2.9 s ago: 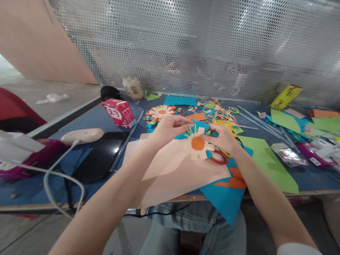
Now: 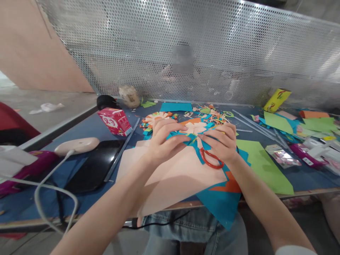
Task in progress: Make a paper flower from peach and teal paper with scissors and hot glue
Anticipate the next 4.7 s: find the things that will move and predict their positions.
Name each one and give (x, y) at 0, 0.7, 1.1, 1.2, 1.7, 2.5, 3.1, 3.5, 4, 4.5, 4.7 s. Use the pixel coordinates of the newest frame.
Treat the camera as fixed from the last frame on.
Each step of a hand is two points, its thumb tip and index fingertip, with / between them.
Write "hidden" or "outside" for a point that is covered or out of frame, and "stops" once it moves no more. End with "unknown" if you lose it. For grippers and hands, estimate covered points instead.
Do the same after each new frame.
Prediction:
peach paper flower with orange center: (194, 131) (195, 131) (195, 137) (194, 138) (192, 140) (191, 150) (192, 151) (191, 153) (194, 142) stops
left hand: (189, 141)/(186, 141) (189, 143)/(185, 141) (189, 137)/(187, 124) (189, 135)/(184, 115) (188, 130)/(183, 114) (184, 123)/(188, 120) (190, 136)/(190, 125) (188, 134)/(187, 123) (173, 116)/(170, 112) (189, 134)/(189, 121) (189, 133)/(190, 121)
right hand: (204, 138)/(196, 139) (208, 138)/(200, 139) (202, 136)/(201, 136) (200, 134)/(203, 136) (197, 134)/(201, 137) (194, 142)/(194, 142) (194, 143)/(195, 143) (193, 144)/(195, 145) (198, 135)/(203, 138) (196, 136)/(201, 139) (195, 137)/(199, 140)

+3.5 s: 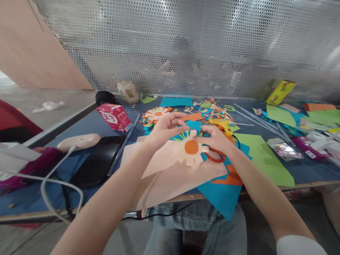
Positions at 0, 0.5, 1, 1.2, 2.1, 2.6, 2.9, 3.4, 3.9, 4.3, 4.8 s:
peach paper flower with orange center: (191, 147) (194, 136) (192, 136) (192, 137) (194, 133) (191, 140) (191, 142) (191, 146) (191, 148) (190, 147) (190, 142)
left hand: (188, 128)/(187, 117) (172, 110)/(169, 106) (189, 128)/(189, 115) (189, 127)/(189, 115) (174, 111)/(170, 107) (188, 129)/(190, 115) (181, 129)/(190, 115) (184, 131)/(190, 121) (186, 136)/(192, 122) (187, 130)/(187, 110) (161, 103)/(163, 99)
right hand: (193, 139)/(195, 140) (198, 129)/(204, 132) (197, 130)/(201, 133) (195, 131)/(200, 134) (200, 126)/(203, 130) (195, 133)/(195, 133) (195, 135)/(195, 136) (194, 138)/(195, 139) (193, 140)/(195, 141) (192, 139)/(196, 140) (193, 137)/(194, 133)

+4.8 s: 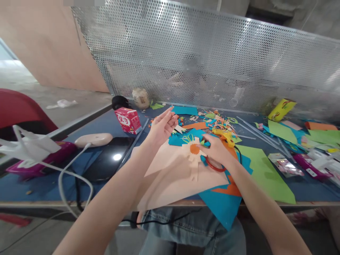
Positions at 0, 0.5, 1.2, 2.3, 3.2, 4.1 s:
peach paper flower with orange center: (194, 149) (194, 153) (196, 149) (194, 143) (196, 139) (198, 138)
left hand: (173, 112)/(174, 108) (179, 119)/(206, 135) (192, 146)/(191, 135) (196, 136)/(195, 127) (196, 135)/(194, 125) (185, 122)/(186, 116)
right hand: (197, 145)/(199, 141) (199, 145)/(194, 136) (202, 141)/(202, 139) (204, 135)/(206, 131) (203, 135)/(206, 131) (206, 134)/(208, 129)

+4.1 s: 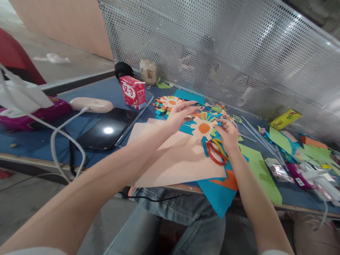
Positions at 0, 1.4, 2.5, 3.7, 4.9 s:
peach paper flower with orange center: (204, 128) (205, 128) (190, 118) (194, 124) (198, 143)
left hand: (197, 109)/(198, 103) outside (185, 114)/(181, 119) (193, 120)/(188, 121) (204, 139)/(197, 137)
right hand: (214, 126)/(216, 122) (215, 126)/(217, 122) (202, 144)/(199, 135) (218, 128)/(221, 120) (213, 129)/(218, 122)

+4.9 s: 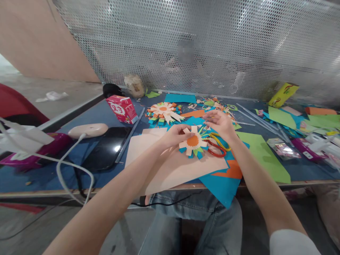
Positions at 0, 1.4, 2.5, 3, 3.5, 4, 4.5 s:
peach paper flower with orange center: (192, 140) (194, 134) (192, 131) stops
left hand: (197, 135)/(191, 135) (197, 131)/(188, 130) (192, 127)/(188, 126) (191, 125)/(186, 126) stops
right hand: (204, 123)/(208, 115) (214, 110)/(208, 115) (198, 128)/(199, 122) (198, 129)/(199, 123) (198, 129)/(199, 123) stops

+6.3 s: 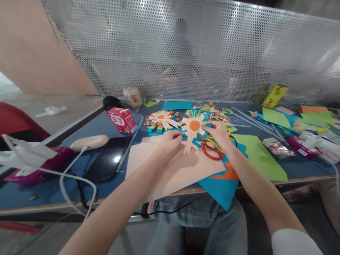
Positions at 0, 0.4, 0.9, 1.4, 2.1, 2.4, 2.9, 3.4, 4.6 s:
peach paper flower with orange center: (194, 125) (197, 123) (205, 115) (202, 119) (194, 127) (192, 129) (192, 130) (195, 125) (193, 128)
small teal paper strip: (184, 137) (183, 148) (187, 150) (188, 156) stops
left hand: (180, 139)/(183, 142) (184, 146)/(187, 151) (179, 142)/(183, 147) (188, 142)/(190, 132) (174, 122)/(174, 120) (176, 122)/(175, 117) (178, 121)/(175, 117) (175, 122)/(172, 117) (178, 123)/(176, 119)
right hand: (201, 126)/(204, 127) (202, 124)/(207, 126) (212, 117)/(214, 119) (208, 119)/(212, 122) (201, 126)/(204, 125) (199, 128)/(202, 128) (198, 128)/(201, 128) (202, 125)/(206, 125) (199, 126)/(202, 127)

